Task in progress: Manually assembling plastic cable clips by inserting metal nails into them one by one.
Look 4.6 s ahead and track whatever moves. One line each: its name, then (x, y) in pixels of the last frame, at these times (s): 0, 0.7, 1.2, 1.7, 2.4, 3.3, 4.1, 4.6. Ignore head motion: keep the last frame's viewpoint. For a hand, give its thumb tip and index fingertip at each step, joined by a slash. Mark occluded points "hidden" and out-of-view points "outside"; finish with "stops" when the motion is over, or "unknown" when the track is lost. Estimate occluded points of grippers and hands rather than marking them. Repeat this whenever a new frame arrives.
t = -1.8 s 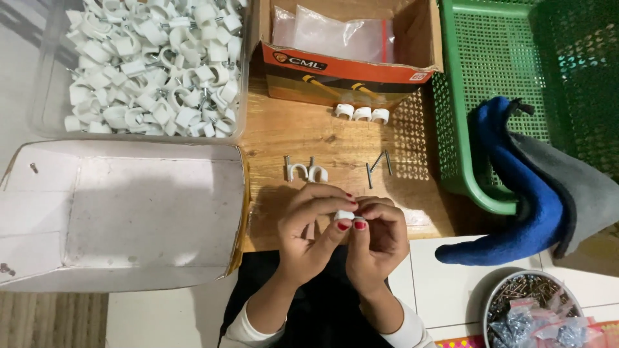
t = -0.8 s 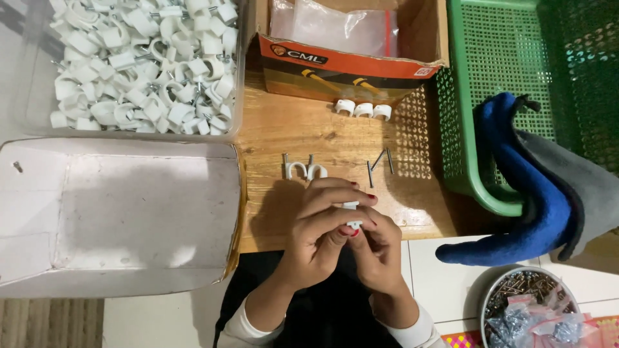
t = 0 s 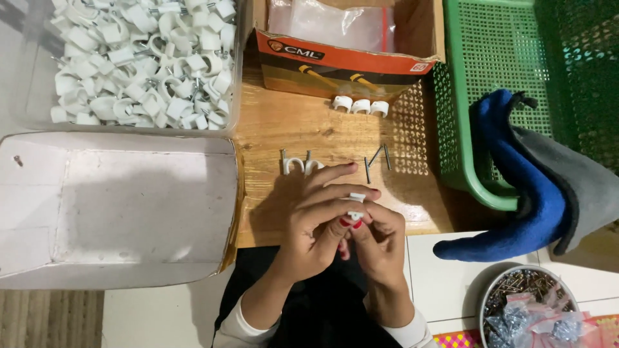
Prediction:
white cable clip with nail: (356, 207) (361, 228) (367, 206) (365, 201) (360, 204) (360, 206) (366, 203) (346, 173)
left hand: (359, 220)/(374, 213) (364, 239)/(376, 232) (359, 218)/(365, 202) (351, 212)/(362, 203) (351, 216)/(356, 210) (352, 211)/(360, 209) (312, 226)/(314, 214) (335, 269)/(332, 273)
right hand: (352, 223)/(342, 224) (362, 240)/(364, 224) (362, 221)/(371, 195) (357, 216)/(369, 211) (354, 217)/(368, 223) (350, 216)/(362, 216) (363, 221)/(358, 202) (342, 189)/(339, 175)

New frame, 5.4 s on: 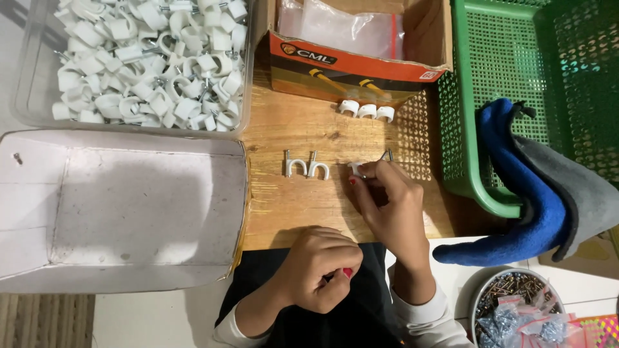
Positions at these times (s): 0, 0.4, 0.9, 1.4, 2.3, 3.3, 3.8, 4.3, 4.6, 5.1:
white cable clip with nail: (356, 170) (355, 170) (354, 170) (350, 169) (333, 176) stops
white plastic cable clip: (349, 107) (349, 107) (349, 107) (349, 107) (349, 107) (367, 183) (337, 210) (337, 217) (364, 234) (362, 234)
left hand: (345, 279)/(339, 278) (345, 275)/(338, 276) (343, 273)/(340, 276) (343, 272)/(338, 277) (347, 258)/(349, 265) (347, 229)/(331, 194) (338, 222)/(333, 226) (346, 229)/(346, 211) (367, 247)/(374, 228) (367, 247)/(370, 229)
right hand: (355, 183)/(360, 177) (356, 184)/(361, 178) (353, 183)/(361, 180) (345, 183)/(348, 169) (362, 144)/(358, 126) (371, 189)/(377, 180) (358, 238)/(352, 219) (390, 194)/(392, 170) (389, 181)/(398, 164) (410, 174)/(410, 173)

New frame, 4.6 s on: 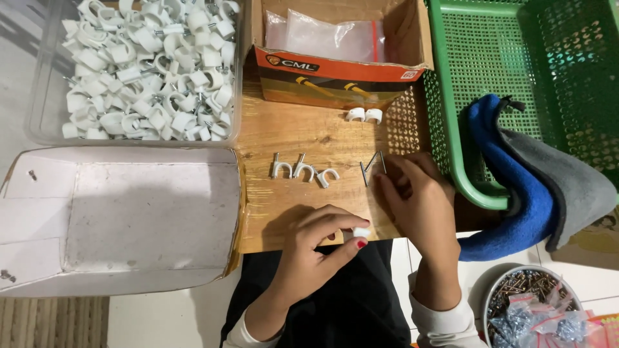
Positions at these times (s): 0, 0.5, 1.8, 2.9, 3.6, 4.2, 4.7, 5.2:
white plastic cable clip: (360, 233) (357, 232) (348, 225) (338, 218) (339, 226) (337, 231) (338, 226) (345, 232)
metal nail: (383, 162) (388, 161) (386, 177) (361, 213) (353, 219) (352, 226) (352, 224) (357, 227)
left hand: (362, 244)/(366, 225) (361, 244)/(362, 226) (355, 234)/(356, 217) (345, 225)/(342, 209) (349, 234)/(344, 218) (353, 240)/(348, 217) (344, 233)/(337, 213) (354, 240)/(346, 225)
right hand: (381, 179)/(389, 162) (401, 171)/(401, 170) (397, 193)/(395, 187) (370, 215)/(374, 210) (356, 223)/(358, 216) (362, 225)/(355, 237) (354, 229)/(351, 235) (361, 228)/(362, 244)

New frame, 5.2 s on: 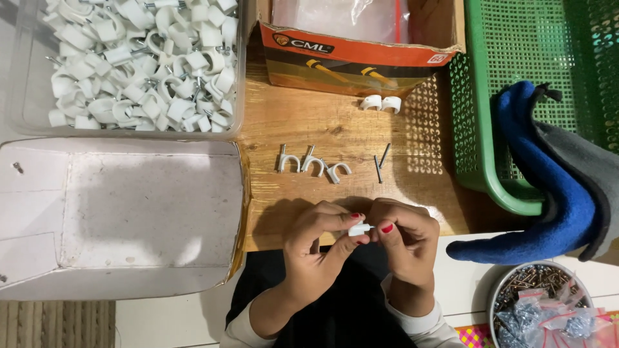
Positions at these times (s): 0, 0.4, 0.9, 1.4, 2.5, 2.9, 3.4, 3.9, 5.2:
white plastic cable clip: (358, 230) (369, 222) (381, 225) (377, 222) (378, 228) (378, 229) (381, 225) (371, 227) (395, 221)
metal nail: (372, 228) (380, 216) (385, 205) (379, 201) (380, 211) (380, 212) (383, 208) (373, 210) hidden
left hand: (367, 238)/(359, 222) (369, 235)/(363, 230) (375, 234)/(380, 227) (377, 230)/(377, 221) (379, 233)/(375, 227) (379, 234)/(376, 227) (380, 234)/(379, 227) (370, 239)/(367, 236) (389, 237)/(389, 223)
right hand: (375, 224)/(374, 241) (387, 212)/(385, 207) (387, 201)/(389, 194) (381, 207)/(377, 191) (378, 212)/(378, 207) (378, 211)/(381, 210) (383, 208)/(380, 200) (377, 220)/(369, 201) (386, 222)/(388, 201)

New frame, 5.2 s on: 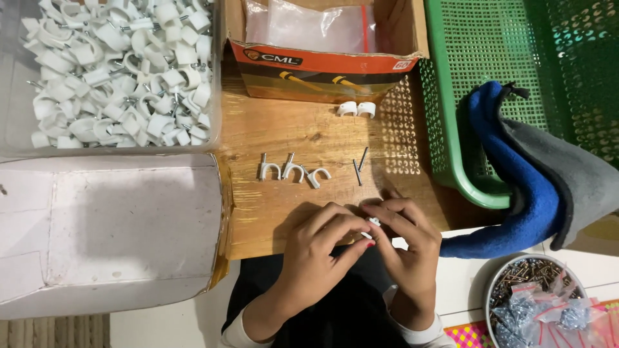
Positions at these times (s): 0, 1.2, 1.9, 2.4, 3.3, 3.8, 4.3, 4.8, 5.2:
white plastic cable clip: (371, 227) (378, 221) (374, 223) (320, 204) (296, 216) (294, 199) stops
white plastic cable clip: (347, 108) (347, 108) (347, 108) (347, 108) (347, 108) (347, 108) (347, 108) (343, 112) (332, 141)
metal nail: hidden hidden hidden hidden (287, 204) (281, 189) stops
left hand: (367, 243)/(365, 229) (371, 236)/(373, 229) (366, 240)/(367, 231) (304, 257)/(305, 231) (270, 273)/(298, 266) (263, 275)/(293, 269) (306, 250)/(316, 250) stops
right hand: (365, 229)/(365, 208) (370, 224)/(365, 215) (365, 225)/(361, 214) (326, 219)/(321, 197) (306, 235)/(293, 218) (301, 238)/(286, 219) (365, 184)/(360, 155) (350, 159)/(341, 117) (337, 152)/(329, 124)

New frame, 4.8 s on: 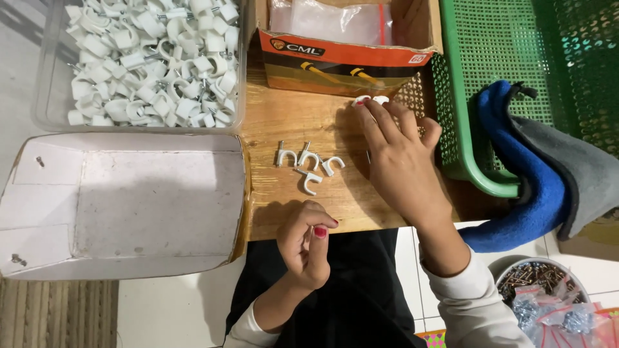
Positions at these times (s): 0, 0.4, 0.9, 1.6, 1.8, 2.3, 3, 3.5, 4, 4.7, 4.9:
white plastic cable clip: (362, 101) (350, 128) (356, 219) (341, 214) (330, 209) (355, 211) (360, 212) (362, 216) (352, 219) (357, 222) (372, 212)
metal nail: (370, 162) (370, 162) (370, 162) (368, 162) (364, 171) (385, 206) (383, 214) (384, 218) (367, 223) (380, 206) (383, 202)
left hand: (326, 225)/(335, 228) (326, 225)/(335, 226) (357, 222)/(353, 203) (354, 224)/(351, 215) (343, 219)/(352, 216) (366, 223)/(370, 217) (372, 225)/(365, 218) (373, 226)/(365, 221) (364, 226)/(361, 221) (353, 234)/(359, 231) (334, 220)/(357, 206)
right hand: (368, 145)/(362, 103) (356, 138)/(349, 110) (364, 228)/(369, 215) (369, 176)/(376, 171) (379, 177)/(377, 171) (398, 208)/(400, 206) (388, 212)/(400, 198) (393, 213)/(405, 207) (361, 223)/(375, 224) (359, 208)/(365, 205) (378, 204)/(389, 194)

